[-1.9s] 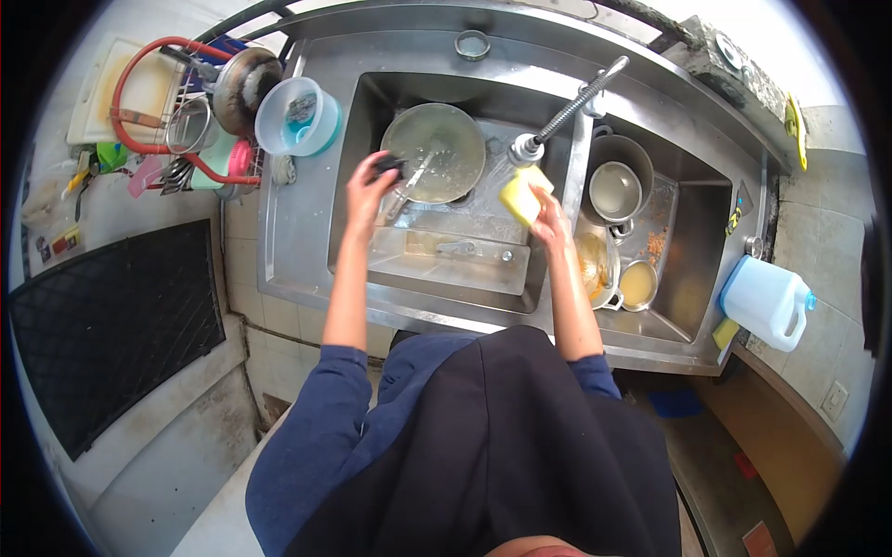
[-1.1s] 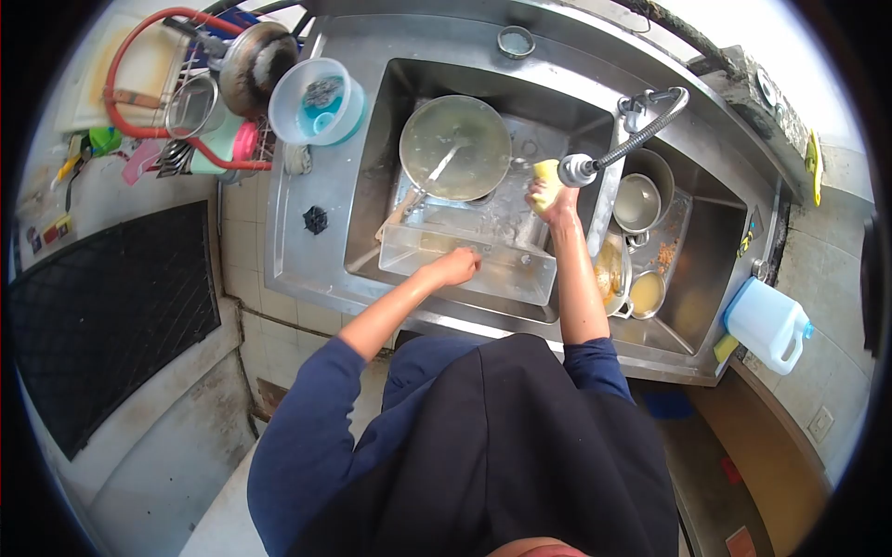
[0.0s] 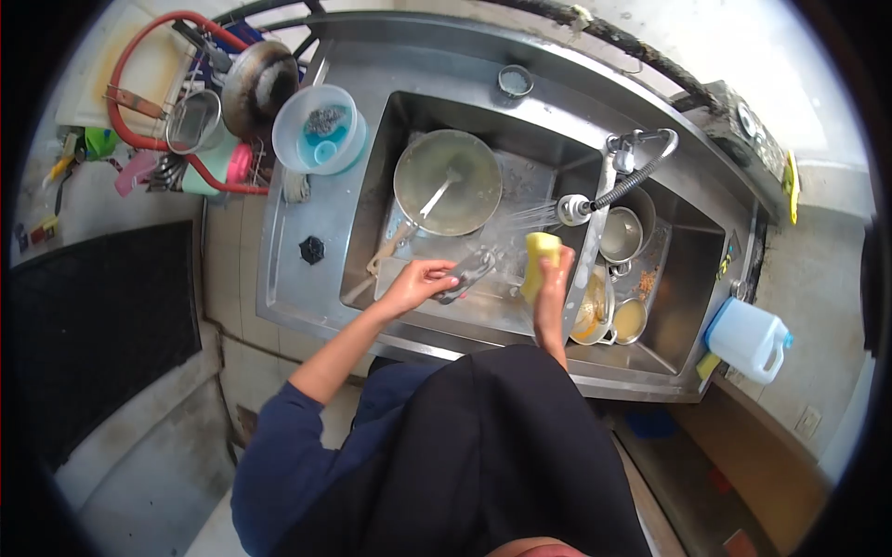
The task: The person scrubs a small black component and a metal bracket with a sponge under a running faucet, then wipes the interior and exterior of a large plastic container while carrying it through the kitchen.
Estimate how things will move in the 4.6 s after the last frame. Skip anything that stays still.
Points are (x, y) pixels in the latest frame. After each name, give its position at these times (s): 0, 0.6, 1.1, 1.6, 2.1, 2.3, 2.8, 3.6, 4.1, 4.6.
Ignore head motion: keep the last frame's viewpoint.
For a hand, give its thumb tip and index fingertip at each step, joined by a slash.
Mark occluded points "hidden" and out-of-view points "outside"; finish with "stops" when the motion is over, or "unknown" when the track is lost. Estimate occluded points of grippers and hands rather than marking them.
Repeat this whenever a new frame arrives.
yellow sponge: (539, 262) (487, 261) (499, 252) (497, 317) (531, 254) (471, 255) (488, 259) (491, 299) (492, 321) (492, 279)
flat metal bracket: (467, 273) (470, 280) (495, 249) (500, 318) (451, 248) (466, 270) (461, 282) (488, 286) (467, 307) (469, 303)
left hand: (456, 283)/(461, 266) (468, 284)/(474, 253) (469, 262)/(485, 239) (462, 299)/(493, 299) (445, 251)/(452, 228) (462, 271)/(476, 248) (461, 284)/(471, 251) (457, 298)/(472, 280) (464, 288)/(484, 286) (463, 299)/(473, 269)
right hand: (544, 253)/(544, 243) (500, 261)/(496, 257) (513, 236)/(499, 229) (493, 266)/(489, 289) (550, 259)/(541, 243) (475, 254)/(482, 233) (506, 256)/(511, 242) (509, 270)/(496, 267) (506, 290)/(491, 320) (495, 288)/(502, 271)

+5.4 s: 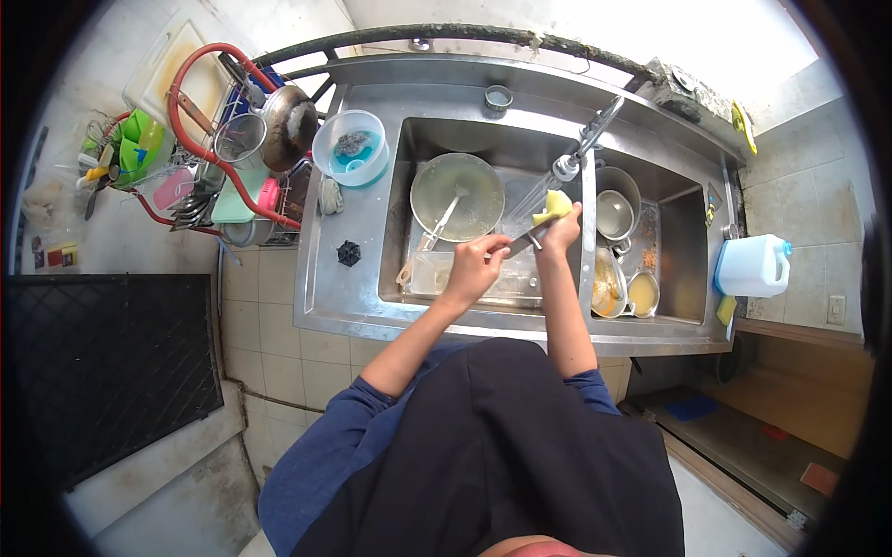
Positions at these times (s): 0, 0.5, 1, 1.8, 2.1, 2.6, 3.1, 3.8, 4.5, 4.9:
yellow sponge: (555, 207) (516, 250) (517, 236) (490, 249) (495, 237) (512, 231) (483, 268) (490, 252) (546, 205) (588, 224)
flat metal bracket: (524, 242) (497, 259) (489, 234) (474, 251) (476, 256) (481, 258) (485, 231) (486, 223) (505, 207) (545, 198)
left hand: (499, 245)/(508, 235) (482, 236)/(491, 231) (484, 232)/(495, 216) (479, 244)/(490, 238) (481, 245)/(492, 237) (483, 249)/(495, 236) (478, 225)/(493, 223) (488, 223)/(497, 220) (508, 207)/(514, 199) (550, 199)/(553, 192)
right hand: (580, 200)/(551, 199) (523, 225)/(505, 231) (501, 234)/(508, 223) (497, 236)/(500, 231) (501, 232)/(503, 224) (510, 230)/(515, 223) (480, 263)/(483, 252) (489, 253)/(492, 242) (561, 193)/(549, 188) (605, 216)/(591, 209)

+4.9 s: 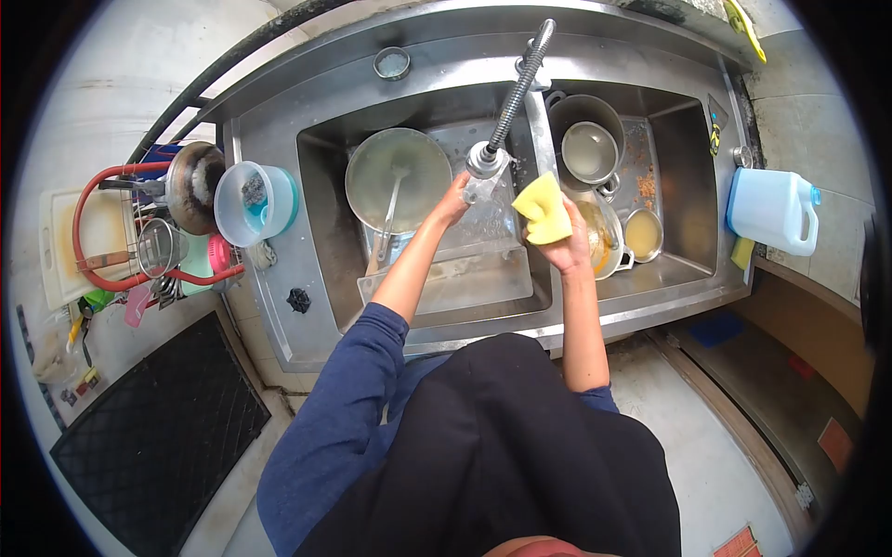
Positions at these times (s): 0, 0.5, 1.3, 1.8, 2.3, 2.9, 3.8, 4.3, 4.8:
yellow sponge: (542, 210) (552, 225) (481, 194) (483, 190) (473, 185) (503, 185) (472, 194) (492, 196) (508, 198)
flat metal bracket: (482, 181) (481, 156) hidden hidden hidden (483, 195) (468, 205) (472, 201) (478, 176)
left hand: (489, 182)/(492, 167) (491, 161)/(492, 146) (486, 167)/(496, 162) (481, 170)/(489, 165) (488, 175)/(491, 160) (484, 179)/(489, 167) (478, 187)/(487, 178) (476, 207)/(478, 189) (474, 178)/(484, 167)
right hand: (564, 194)/(543, 187) (576, 211)/(557, 205) (483, 195)/(483, 186) (483, 189)/(486, 184) (481, 186)/(486, 179) (492, 172)/(492, 166) (479, 188)/(478, 179) (495, 152)/(497, 144) (515, 176)/(508, 173)

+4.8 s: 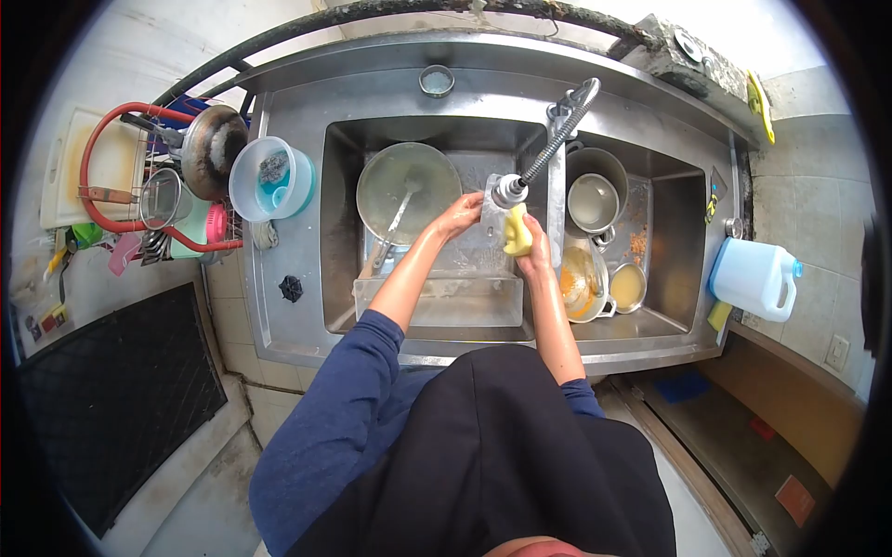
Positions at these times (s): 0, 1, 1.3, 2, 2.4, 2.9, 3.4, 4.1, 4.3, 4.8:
yellow sponge: (516, 231) (524, 257) (532, 264) (502, 230) (492, 199) (545, 244) (585, 320) (575, 275) (576, 282) (546, 251)
flat metal bracket: (495, 205) (481, 211) (513, 215) (323, 268) (294, 317) stops
left hand: (491, 206)/(502, 198) (481, 207)/(488, 197) (515, 210)/(523, 204) (321, 268)/(322, 265) (286, 318)/(283, 316) (488, 299)/(491, 291) (503, 289)/(500, 283) (489, 206)/(499, 212) (490, 204)/(502, 210) (488, 198)/(502, 212)
right hand: (526, 212)/(519, 208) (540, 240)/(528, 235) (552, 249)/(539, 243) (522, 214)/(500, 208) (500, 171)/(490, 173) (556, 231)/(533, 221) (598, 306)/(579, 302) (594, 262)/(573, 252) (593, 269)/(571, 260) (559, 233)/(549, 226)

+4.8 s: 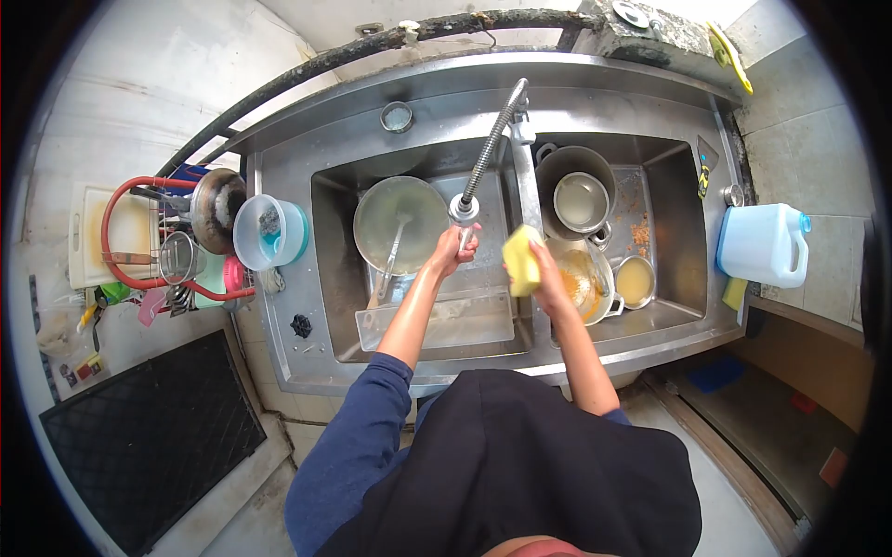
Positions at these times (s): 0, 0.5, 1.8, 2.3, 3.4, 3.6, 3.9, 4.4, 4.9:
yellow sponge: (521, 260) hidden (493, 224) (486, 221) (492, 261) (493, 267) (457, 247) (491, 250) (447, 216)
short metal tube: (466, 238) hidden hidden (467, 259) (468, 255) (474, 258) (465, 267) (462, 244) (461, 243)
left hand: (462, 219)/(477, 229) (451, 214)/(443, 193) (469, 243)/(462, 235) (462, 248)/(469, 265) (461, 256)/(466, 243) (464, 255)/(472, 243) (460, 251)/(463, 261) (457, 244)/(457, 234) (448, 231)/(449, 224)
right hand: (528, 240)/(522, 234) (455, 209)/(460, 201) (474, 214)/(470, 219) (503, 205)/(482, 235) (470, 234)/(471, 246) (472, 250)/(467, 262) (466, 243)/(472, 242) (455, 239)/(461, 252) (456, 216)/(456, 210)

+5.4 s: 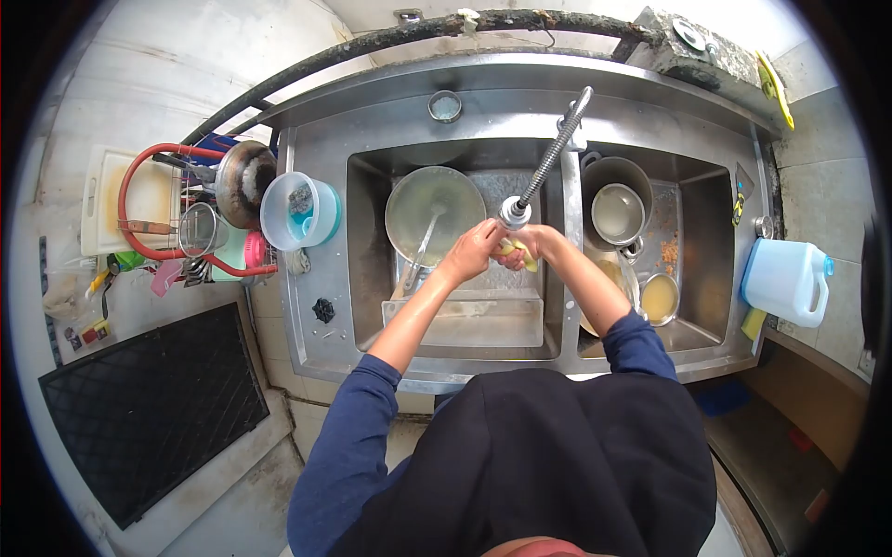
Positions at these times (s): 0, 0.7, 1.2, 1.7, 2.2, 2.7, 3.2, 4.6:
yellow sponge: (520, 252) (508, 237) (524, 256) (526, 235) (517, 231) (523, 248) (546, 329) (544, 230)
short metal tube: (503, 244) (493, 228) (501, 233) (487, 228) (502, 259) (502, 244) (456, 249) (302, 347)
long clear plastic container: (463, 322) (463, 322) (463, 322) (463, 322) (463, 322) (463, 322) (464, 325) (456, 274)
left hand: (494, 241)/(505, 226) (491, 211)/(493, 229) (491, 205)/(495, 220) (473, 212)/(481, 222) (500, 236)/(512, 246) (505, 218)/(511, 226) (457, 225)/(465, 220) (400, 328)/(396, 309)
right hand: (486, 230)/(497, 247) (516, 242)/(507, 232) (517, 226)/(509, 239) (535, 209)/(520, 213) (511, 217)/(512, 225) (532, 225)/(517, 234) (534, 318)/(552, 307) (514, 220)/(516, 200)

